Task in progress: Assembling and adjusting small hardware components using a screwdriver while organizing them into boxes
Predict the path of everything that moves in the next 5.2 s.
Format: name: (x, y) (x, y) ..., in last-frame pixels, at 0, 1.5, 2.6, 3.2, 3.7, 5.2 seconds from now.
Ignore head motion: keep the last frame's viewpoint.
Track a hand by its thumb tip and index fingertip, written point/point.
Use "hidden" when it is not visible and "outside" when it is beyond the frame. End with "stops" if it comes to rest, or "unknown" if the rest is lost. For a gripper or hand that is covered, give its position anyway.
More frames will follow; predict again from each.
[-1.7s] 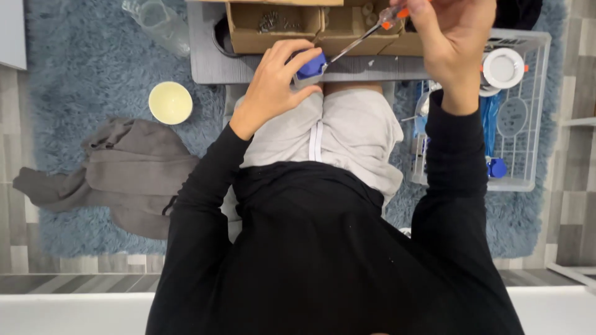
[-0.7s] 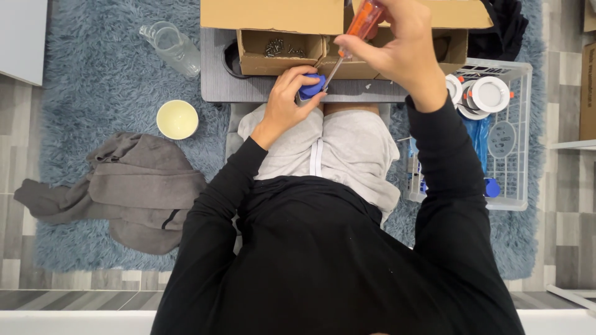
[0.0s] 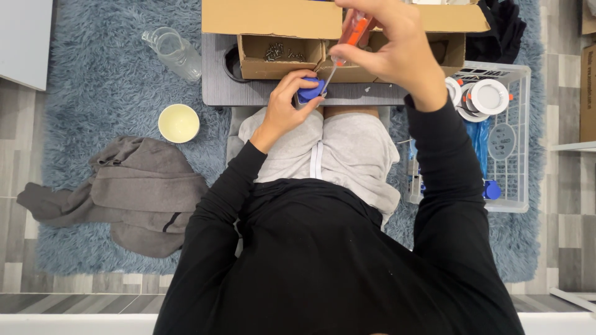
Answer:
orange-handled screwdriver: (346, 42) (345, 51) (343, 56) (344, 54) (347, 53) (333, 50)
right hand: (332, 50)/(340, 3) (330, 63)/(334, 11) (349, 67)/(330, 11) (327, 58)/(337, 6) (325, 56)/(337, 12) (326, 54)/(345, 32)

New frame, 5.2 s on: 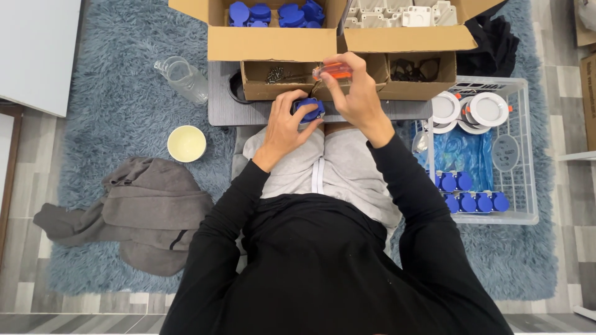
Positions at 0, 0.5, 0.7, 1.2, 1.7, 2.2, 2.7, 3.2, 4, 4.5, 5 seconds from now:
orange-handled screwdriver: (328, 73) (333, 77) (339, 79) (357, 71) (361, 70) (371, 70) (376, 73) (385, 65) (363, 54) (361, 54) (355, 54)
small dark screw: hidden hidden hidden (285, 75) (285, 71) (284, 71) (286, 79) (322, 112) (319, 101) stops
left hand: (320, 119)/(315, 105) (309, 98)/(301, 79) (297, 89)/(290, 67) (287, 78)/(286, 71) (283, 78)/(282, 70) (280, 79)/(278, 68) (285, 85)/(282, 79) (318, 121)/(308, 100) (313, 125)/(314, 107) (312, 126)/(313, 109) (321, 129)/(315, 109)
right hand: (322, 76)/(337, 56) (326, 79)/(344, 59) (339, 77)/(357, 61) (375, 71)/(399, 57) (383, 68)/(407, 56) (404, 68)/(426, 56) (401, 73)/(431, 51) (401, 46)/(444, 8) (372, 36)/(391, 4) (368, 37)/(384, 7) (360, 40)/(375, 9)

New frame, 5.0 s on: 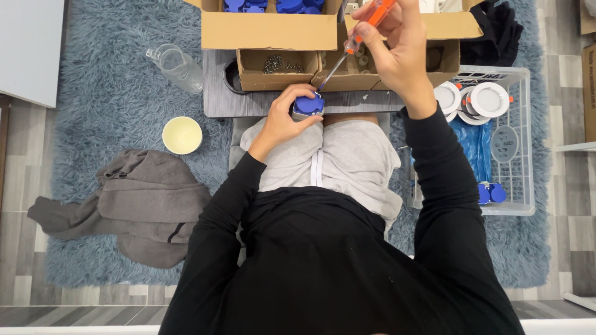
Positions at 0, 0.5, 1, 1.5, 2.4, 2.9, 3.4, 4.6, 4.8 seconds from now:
orange-handled screwdriver: (356, 41) (350, 46) (339, 43) (339, 45) (332, 47) stops
right hand: (361, 26)/outside (352, 39)/outside (331, 38)/outside (348, 47)/outside (336, 54)/outside (320, 50)/outside (314, 51)/(315, 4) (337, 57)/outside (320, 52)/(315, 3)

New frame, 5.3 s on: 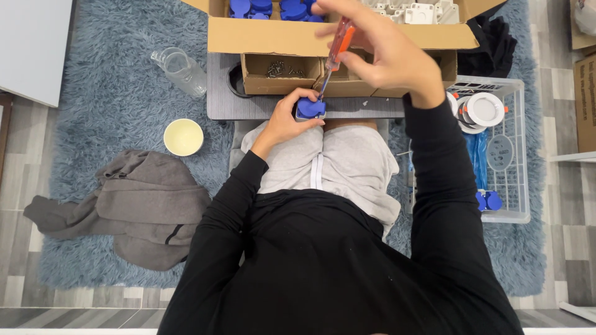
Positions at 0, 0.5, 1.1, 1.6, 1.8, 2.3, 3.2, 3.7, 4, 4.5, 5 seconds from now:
orange-handled screwdriver: (336, 56) (340, 59) (363, 49) (329, 62) (327, 63) (347, 60) (365, 66) (367, 72) (369, 75) (341, 95) (280, 85)
left hand: (322, 126)/(313, 103) (321, 126)/(313, 103) (322, 126)/(314, 103) (328, 117)/(319, 102) (328, 119)/(320, 101) (292, 72)/(282, 54) (283, 66)/(284, 61) (287, 68)/(287, 63) (286, 74)/(290, 68) (326, 108)/(339, 83) (291, 86)/(267, 67)
right hand: (344, 59)/(320, 7) (318, 47)/(336, 15) (371, 47)/(398, 15) (329, 67)/(340, 55) (328, 70)/(338, 57) (353, 67)/(373, 52) (386, 69)/(412, 59) (388, 77)/(416, 69) (388, 77)/(419, 63) (326, 96)/(343, 65) (325, 110)/(331, 90)

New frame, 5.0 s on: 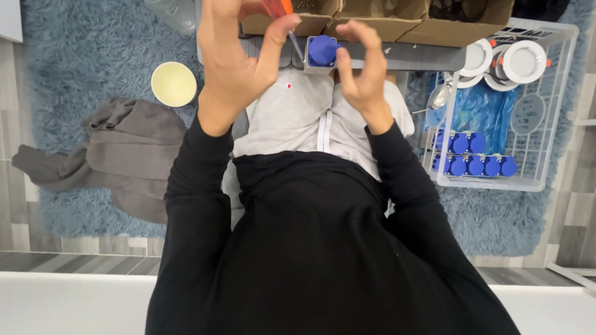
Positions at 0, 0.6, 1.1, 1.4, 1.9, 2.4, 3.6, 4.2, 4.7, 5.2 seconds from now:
orange-handled screwdriver: (280, 14) (311, 8) (319, 7) (326, 14) (331, 16) (330, 20) (332, 28) (332, 32) (323, 28) (325, 15)
left hand: (296, 15)/outside (325, 22)/outside (333, 20)/outside (321, 3)/outside (336, 19)/outside (343, 32)/outside (336, 27)/outside (339, 33)/(356, 1) (343, 42)/outside (335, 25)/outside
right hand: (339, 50)/(349, 22) (306, 64)/(322, 37) (306, 62)/(321, 33) (305, 62)/(320, 33) (305, 63)/(319, 33) (305, 63)/(318, 32) (305, 63)/(318, 33) (307, 63)/(319, 35) stops

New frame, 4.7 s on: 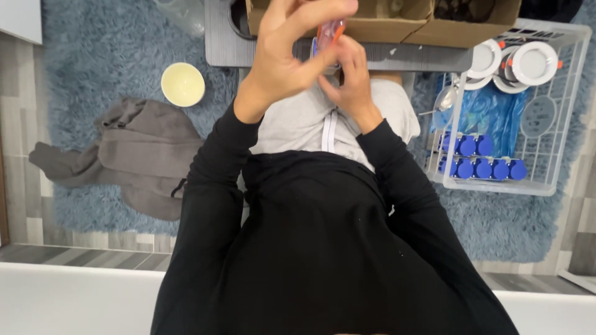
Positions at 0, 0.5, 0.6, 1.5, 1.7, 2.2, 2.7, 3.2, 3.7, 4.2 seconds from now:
orange-handled screwdriver: (328, 37) (330, 26) (333, 33) (330, 23) (329, 29) (326, 24) (333, 28) outside outside outside
left hand: (348, 50)/(348, 9) (339, 34)/outside (338, 31)/(356, 1) (340, 31)/outside (337, 33)/(351, 1) (334, 28)/outside (335, 44)/outside outside outside outside

